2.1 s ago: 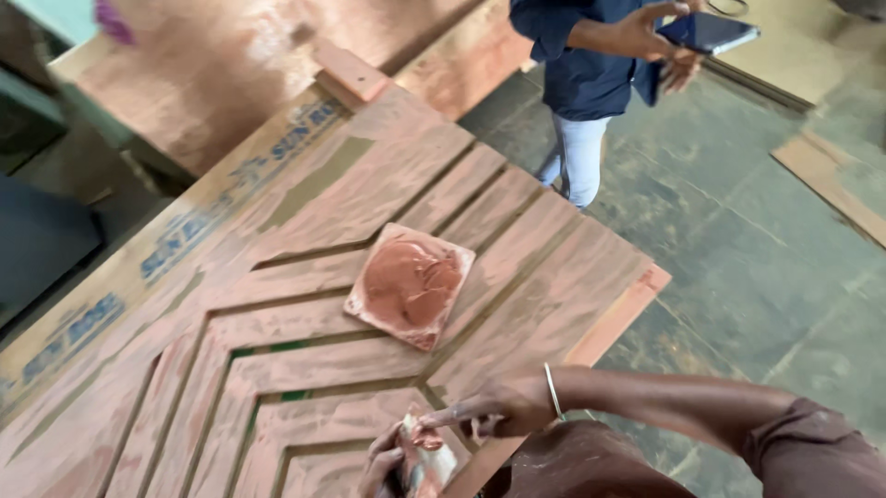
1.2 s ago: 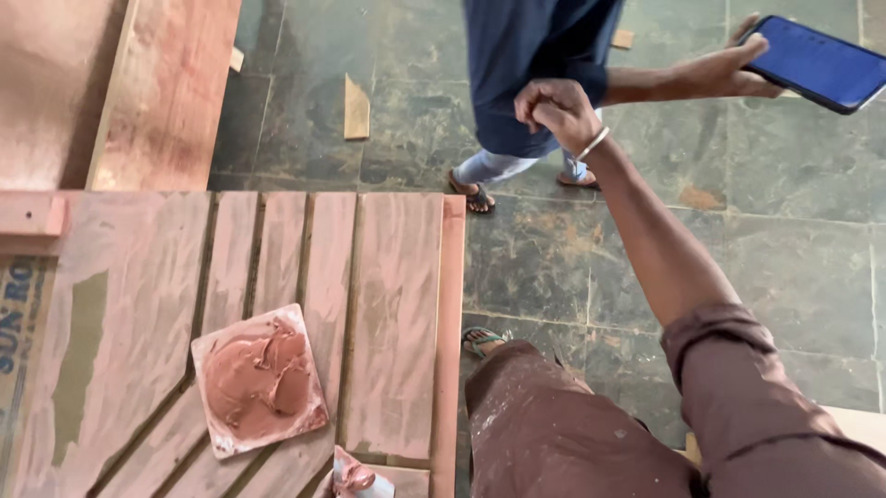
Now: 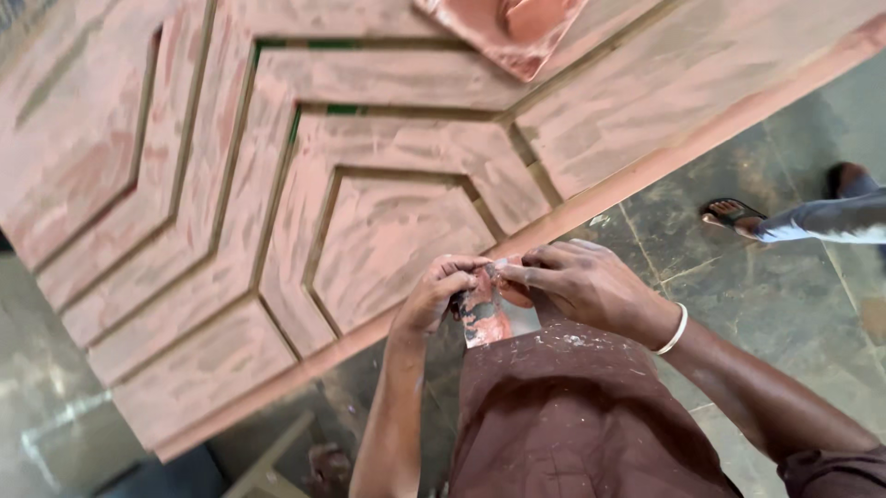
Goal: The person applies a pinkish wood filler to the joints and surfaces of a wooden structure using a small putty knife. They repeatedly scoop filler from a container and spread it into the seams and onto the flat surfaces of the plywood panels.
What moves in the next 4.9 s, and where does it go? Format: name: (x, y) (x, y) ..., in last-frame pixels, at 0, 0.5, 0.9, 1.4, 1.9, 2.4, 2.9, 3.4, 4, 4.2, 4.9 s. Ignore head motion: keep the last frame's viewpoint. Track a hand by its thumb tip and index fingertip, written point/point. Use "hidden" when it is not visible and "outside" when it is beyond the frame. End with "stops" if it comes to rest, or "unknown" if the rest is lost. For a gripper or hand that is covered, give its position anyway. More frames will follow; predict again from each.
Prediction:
small metal putty blade with pink filler: (496, 304) (514, 275) (509, 263) (493, 235) (482, 209) (489, 226) (514, 316) (516, 342) (529, 338) (543, 346) (396, 427)
left hand: (474, 280)/(498, 268) (490, 260)/(505, 249) (486, 250)/(500, 242) (465, 228)/(476, 218) (456, 201)/(469, 192) (460, 218)/(468, 199) (482, 294)/(494, 279) (490, 331)/(504, 312) (513, 321)/(541, 293) (520, 320)/(547, 292) (372, 419)/(385, 398)
right hand: (537, 293)/(503, 265) (552, 255)/(514, 243) (551, 244)/(505, 240) (536, 215)/(490, 212) (532, 193)/(478, 192) (539, 198)/(494, 191) (546, 310)/(492, 304) (613, 372)/(537, 329) (684, 380)/(634, 391) (663, 386)/(620, 373) (442, 445)/(391, 415)

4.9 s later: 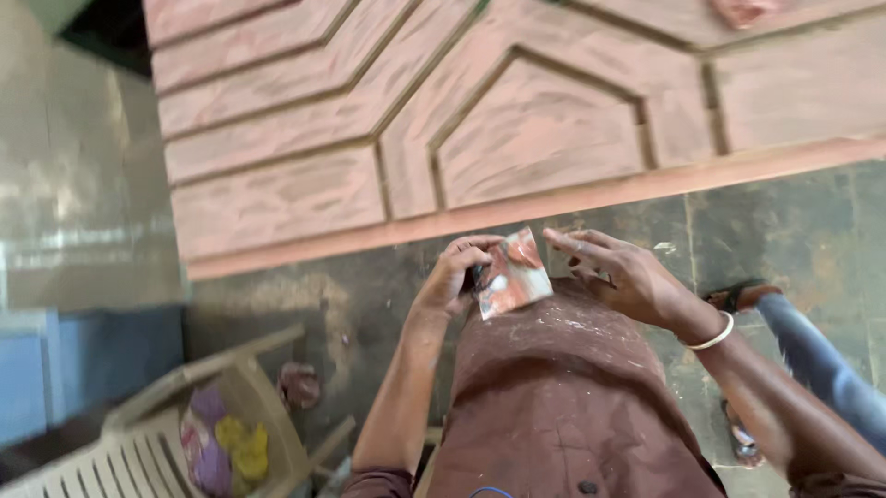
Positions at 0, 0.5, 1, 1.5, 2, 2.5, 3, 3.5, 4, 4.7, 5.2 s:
small metal putty blade with pink filler: (511, 274) (413, 290) (384, 211) (404, 206) (385, 200) (349, 205) (339, 211) (353, 218) (379, 228) (366, 237) (285, 240)
left hand: (491, 256)/(510, 244) (391, 281)/(405, 264) (364, 218)/(370, 204) (385, 217)/(389, 206) (366, 210)/(372, 198) (332, 207)/(341, 195) (321, 212)/(334, 200) (335, 215)/(348, 204) (358, 220)/(371, 213) (346, 228)/(359, 219) (268, 229)/(282, 218)
right hand: (580, 285)/(549, 231) (447, 257)/(407, 236) (403, 161)/(382, 160) (388, 133)/(366, 135) (399, 136)/(375, 138) (383, 133)/(372, 146) (400, 136)/(384, 134) (405, 149)/(375, 137) (371, 173)/(351, 177) (349, 208)/(314, 215) (270, 201)/(233, 204)

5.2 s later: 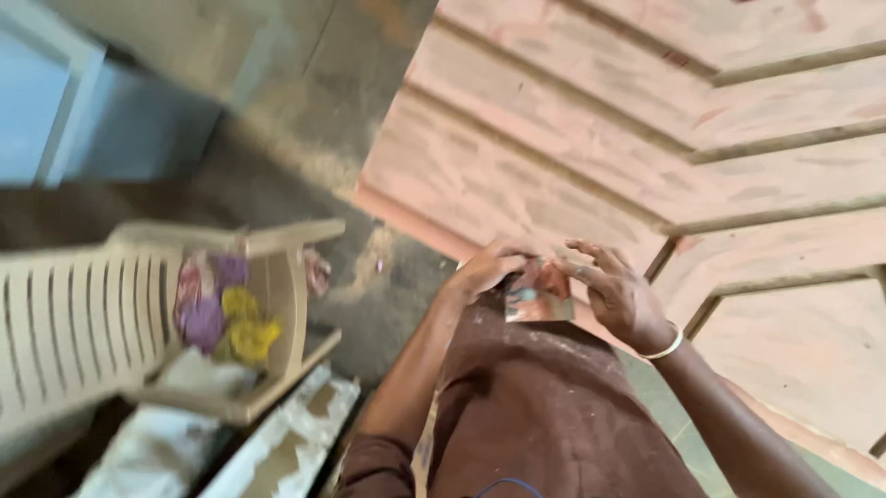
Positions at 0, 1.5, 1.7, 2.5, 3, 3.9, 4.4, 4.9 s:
small metal putty blade with pink filler: (539, 290) outside outside outside outside outside outside outside
left hand: (527, 263)/(546, 261) outside outside outside outside outside outside outside
right hand: (598, 286)/(558, 259) outside outside outside outside outside outside outside

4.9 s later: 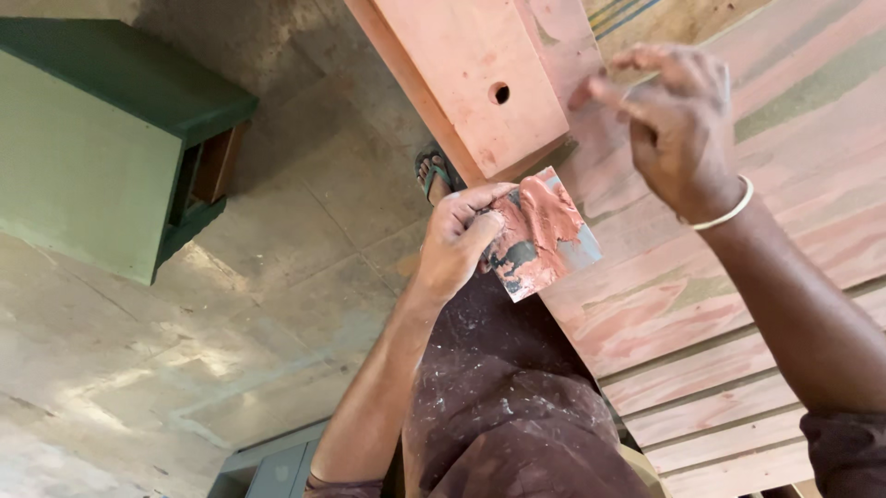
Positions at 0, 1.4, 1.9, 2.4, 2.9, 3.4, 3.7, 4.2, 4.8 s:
small metal putty blade with pink filler: (539, 234) (442, 96) (384, 43) (425, 131) (491, 273) (550, 336) (557, 343) (532, 353) (475, 346)
left hand: (498, 215)/(522, 191) (390, 66)/(422, 42) (329, 21)/outside (384, 107)/(420, 88) (491, 240)/(510, 231) (540, 308)/(554, 299) (545, 317)/(558, 304) (520, 329)/(532, 317) (463, 325)/(478, 315)
right hand: (639, 97)/(599, 74) outside outside outside (559, 262)/(520, 229) (681, 283)/(680, 268) (717, 268)/(713, 241) (710, 282)/(703, 243) (541, 327)/(552, 293)

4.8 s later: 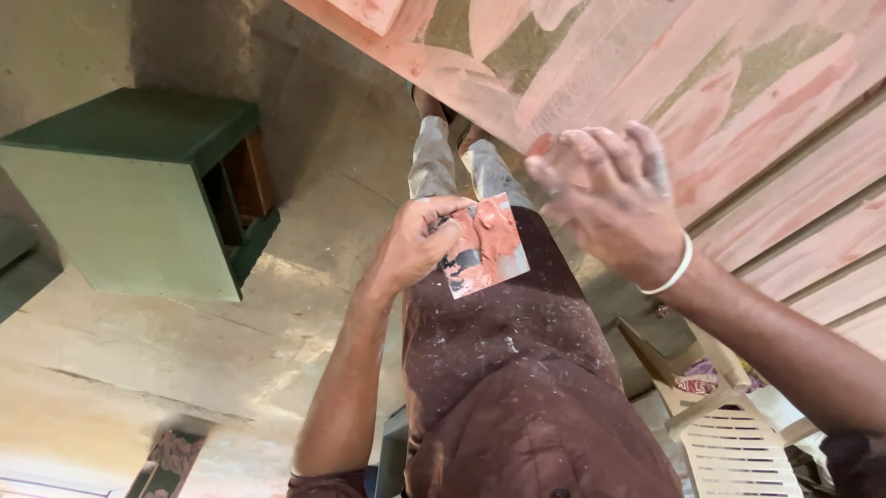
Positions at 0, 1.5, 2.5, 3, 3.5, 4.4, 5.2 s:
small metal putty blade with pink filler: (482, 246) (531, 135) outside outside hidden hidden hidden
left hand: (458, 227)/(476, 211) (497, 84)/(528, 64) outside outside unknown
right hand: (550, 198)/(539, 149) (645, 137)/(582, 120) outside unknown

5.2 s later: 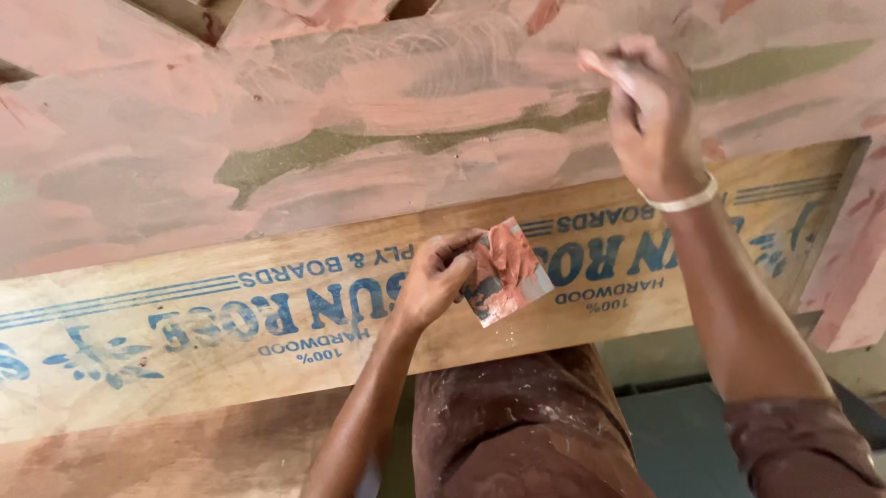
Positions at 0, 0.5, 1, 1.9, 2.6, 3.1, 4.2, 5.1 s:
small metal putty blade with pink filler: (504, 271) (501, 281) (445, 280) (329, 268) (325, 267) (262, 255) (123, 265) (82, 289)
left hand: (467, 257)/(489, 238) (469, 267)/(485, 247) (404, 281)/(415, 256) (288, 257)/(315, 233) (280, 253)/(301, 227) (212, 245)/(240, 220) (74, 248)/(120, 222) (38, 279)/(75, 253)
right hand: (619, 96)/(584, 68) (583, 232)/(546, 198) (491, 269)/(460, 259) (413, 181)/(381, 143) (404, 113)/(358, 65) (270, 198)/(217, 194) (245, 108)/(193, 71) (60, 144)/outside

